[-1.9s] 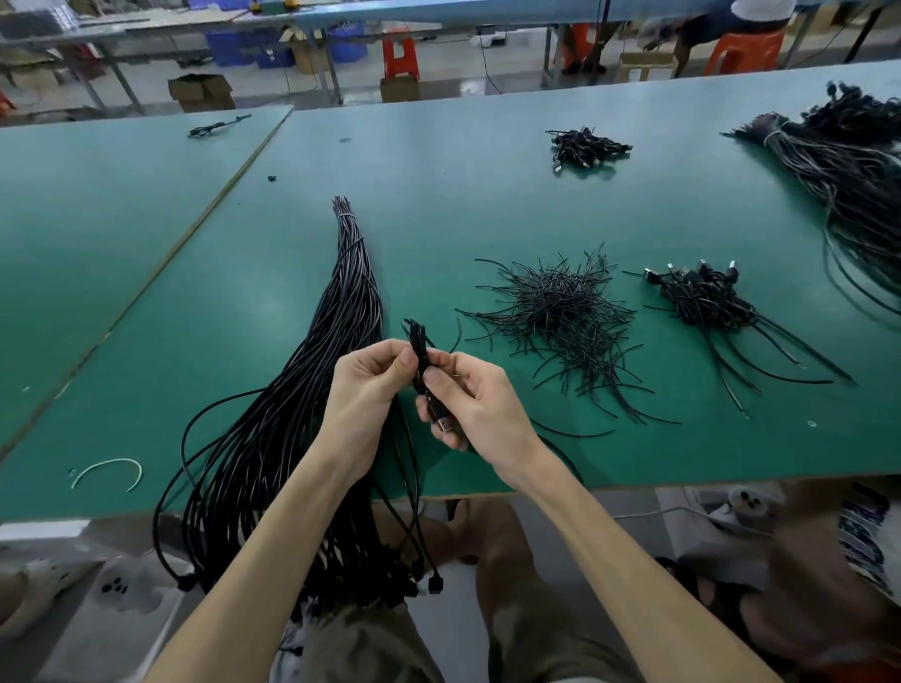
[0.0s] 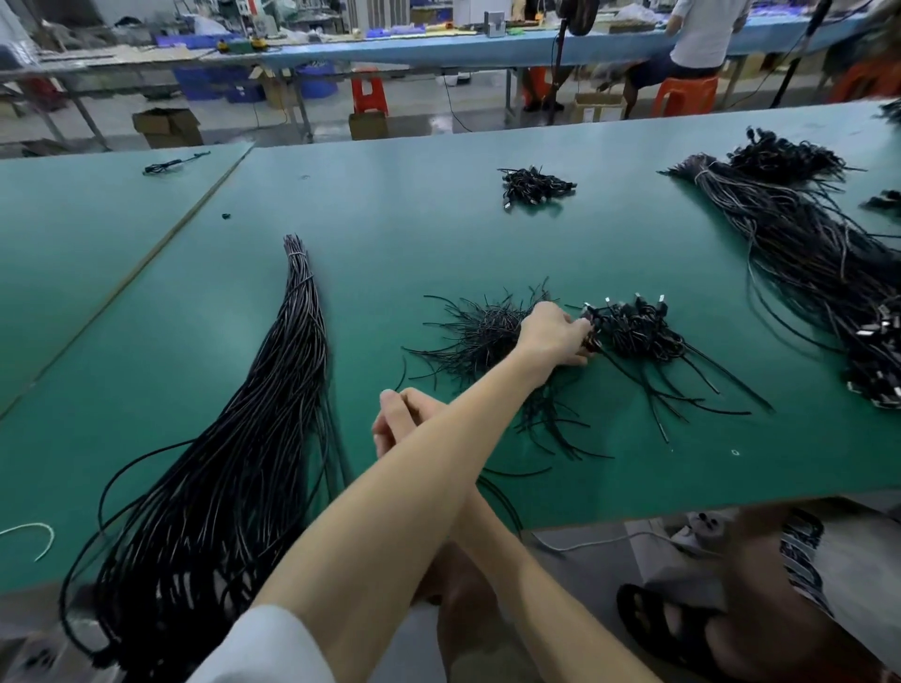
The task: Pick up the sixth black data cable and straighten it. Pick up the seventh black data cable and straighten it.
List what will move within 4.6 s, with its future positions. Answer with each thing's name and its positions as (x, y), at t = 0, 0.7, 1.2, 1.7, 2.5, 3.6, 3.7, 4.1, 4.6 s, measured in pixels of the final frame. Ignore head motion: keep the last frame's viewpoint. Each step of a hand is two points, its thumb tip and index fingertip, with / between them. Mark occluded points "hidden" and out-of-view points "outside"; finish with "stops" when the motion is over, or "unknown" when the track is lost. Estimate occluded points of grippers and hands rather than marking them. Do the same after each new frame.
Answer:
black USB data cable: (590, 332) (612, 320) stops
black USB data cable: hidden hidden hidden (313, 381) (385, 373) (387, 425) (388, 430) (372, 372) (348, 341)
left hand: (583, 327)/(584, 336) (596, 363)/(616, 331) (346, 322)/(363, 311) (319, 354)/(305, 361) (412, 347)/(404, 359) (369, 486)/(373, 493) (384, 491)/(386, 497) (372, 313)/(389, 313) (349, 320)/(352, 322)

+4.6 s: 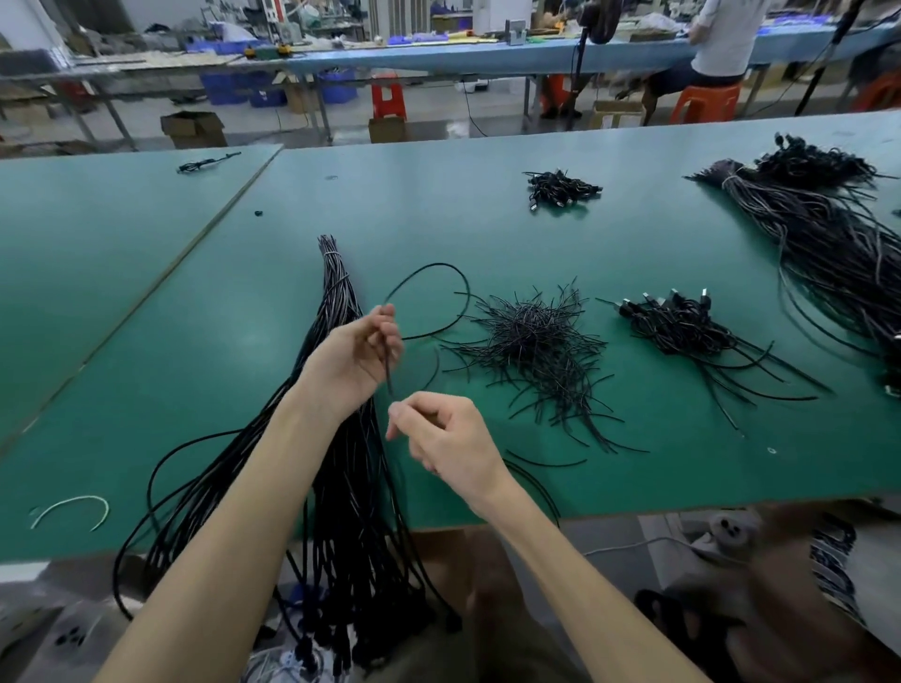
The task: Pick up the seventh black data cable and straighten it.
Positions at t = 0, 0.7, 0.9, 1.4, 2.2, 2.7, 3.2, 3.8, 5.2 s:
black USB data cable: (390, 331) (427, 353) (434, 359) (418, 363) (425, 383) (414, 398) (440, 371) (432, 370) (395, 386)
left hand: (388, 312)/(392, 313) (427, 377)/(453, 356) (417, 354)/(440, 353) (395, 325)/(424, 361) (320, 316)/(351, 327) (306, 316)/(354, 307) (445, 383)/(443, 437) (423, 388)/(434, 383) (406, 354)/(380, 406)
right hand: (394, 405)/(393, 439) (447, 377)/(438, 372) (446, 368)/(446, 373) (420, 382)/(424, 362) (394, 408)/(402, 432) (395, 409)/(399, 429) (445, 379)/(438, 382) (430, 398)/(437, 353) (388, 407)/(394, 419)

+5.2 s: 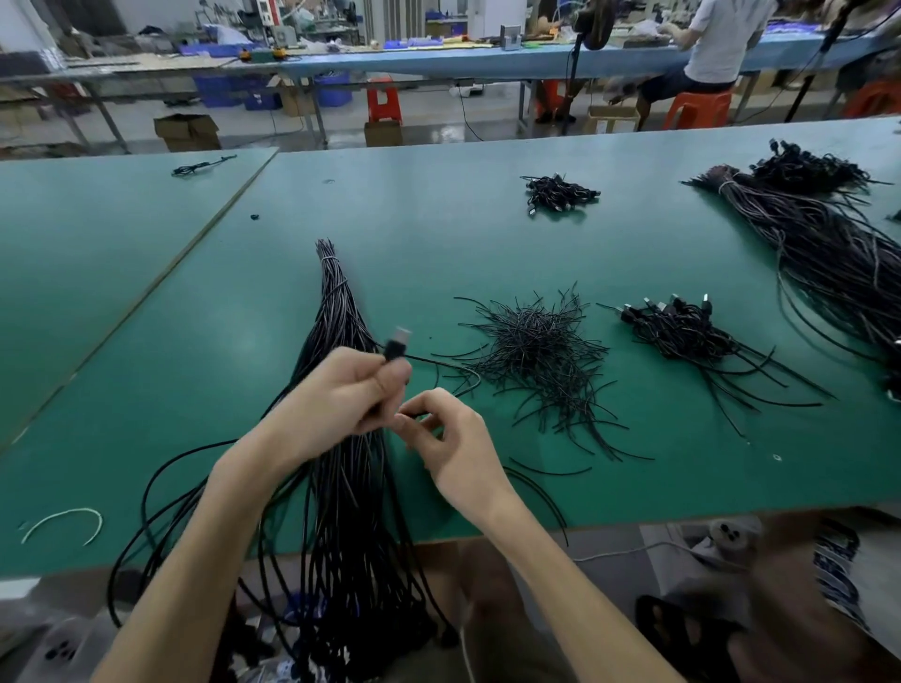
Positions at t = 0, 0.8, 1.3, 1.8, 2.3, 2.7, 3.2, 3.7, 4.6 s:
black USB data cable: (398, 394) (406, 375) (379, 387) (374, 413) (383, 380) (369, 368) (380, 362) (389, 381) (389, 392)
left hand: (411, 361)/(384, 415) (405, 373)/(431, 367) (367, 341)/(405, 360) (387, 392)/(354, 441) (368, 376)/(385, 376) (343, 330)/(381, 330) (359, 338)/(368, 367) (389, 365)/(402, 401) (381, 379)/(394, 405)
right hand: (391, 416)/(397, 427) (422, 394)/(409, 421) (397, 406)/(391, 437) (372, 432)/(390, 435) (411, 402)/(388, 397) (407, 408)/(392, 426) (418, 403)/(406, 411) (402, 427)/(405, 356) (389, 414)/(415, 353)

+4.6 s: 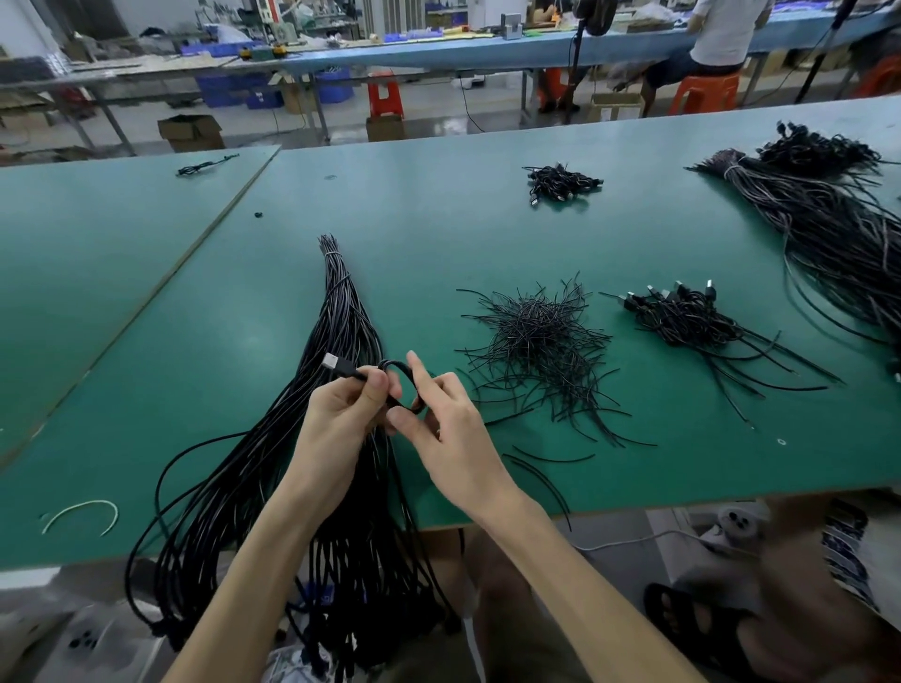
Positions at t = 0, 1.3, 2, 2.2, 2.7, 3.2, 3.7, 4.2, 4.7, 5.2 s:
black USB data cable: (391, 383) (390, 376) (398, 337) (398, 342) (386, 333) (393, 338) (394, 339) (394, 340) (437, 360) (438, 361)
black twist tie: hidden hidden hidden hidden (428, 424) (428, 424) (420, 417) (454, 405) (459, 356) (446, 375)
left hand: (384, 370)/(397, 395) (410, 386)/(416, 401) (408, 332)/(412, 342) (406, 337)/(409, 345) (393, 331)/(398, 334) (402, 335)/(405, 335) (406, 337)/(407, 337) (402, 340)/(408, 338) (460, 372)/(461, 365) (458, 372)/(459, 363)
right hand: (392, 404)/(417, 344) (413, 395)/(408, 355) (443, 373)/(447, 337) (458, 371)/(450, 353) (435, 413)/(466, 401) (443, 418)/(455, 421) (442, 418)/(459, 411) (466, 399)/(466, 407) (478, 373)/(480, 359) (464, 383)/(461, 353)

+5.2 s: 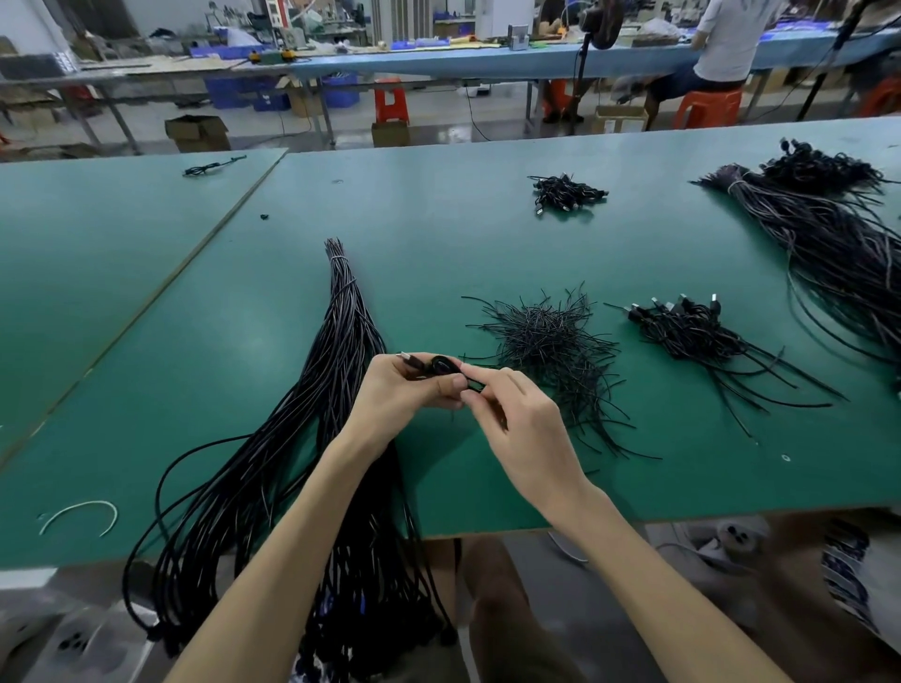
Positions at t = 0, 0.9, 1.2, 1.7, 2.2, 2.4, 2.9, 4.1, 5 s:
black USB data cable: (443, 369) (459, 381) (460, 382) (472, 378) (485, 371) (485, 369) (479, 365) (456, 370) (474, 398)
black twist tie: (459, 386) (462, 387) (464, 389) (472, 383) (475, 382) (476, 383) (476, 376) (460, 378) (470, 393)
left hand: (463, 380)/(464, 371) (470, 394)/(469, 381) (473, 398)/(471, 385) (482, 381)/(474, 373) (465, 385)/(485, 379) (462, 386)/(482, 383) (465, 372)/(468, 384) (452, 377)/(440, 404) (459, 395)/(447, 416)
right hand: (469, 392)/(467, 361) (460, 410)/(479, 380) (461, 411)/(479, 395) (476, 400)/(488, 397) (476, 382)/(488, 387) (476, 380)/(489, 386) (480, 386)/(478, 358) (473, 395)/(461, 345) (507, 369)/(486, 362)

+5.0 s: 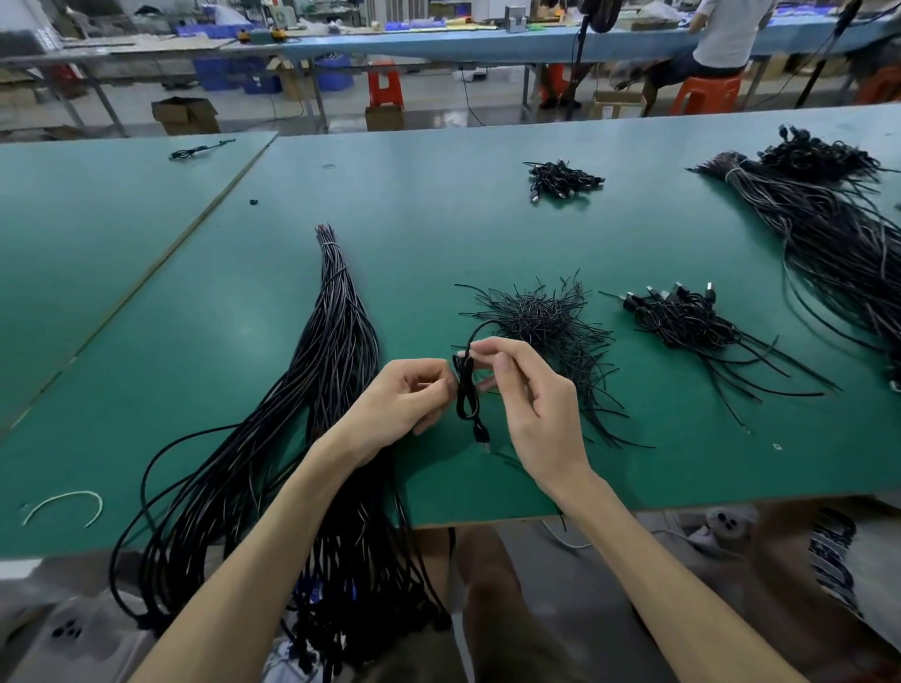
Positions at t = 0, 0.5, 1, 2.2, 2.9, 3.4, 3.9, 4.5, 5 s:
black USB data cable: (466, 387) (436, 362) (448, 359) (471, 370) (474, 389) (451, 373) (458, 381) (447, 372) (475, 384)
black twist tie: (459, 382) (429, 364) (442, 360) (465, 374) (468, 383) (443, 373) (454, 377) (445, 374) (468, 384)
left hand: (451, 384)/(439, 405) (426, 350)/(432, 374) (439, 346)/(433, 377) (459, 371)/(449, 400) (465, 378)/(451, 406) (438, 353)/(448, 370) (446, 357)/(442, 375) (440, 356)/(431, 385) (466, 383)/(453, 410)
right hand: (500, 357)/(478, 351) (471, 385)/(445, 351) (461, 390)/(449, 381) (456, 394)/(464, 373) (529, 334)/(485, 347) (511, 336)/(468, 369) (461, 366)/(458, 398) (444, 388)/(448, 392) (483, 375)/(467, 366)

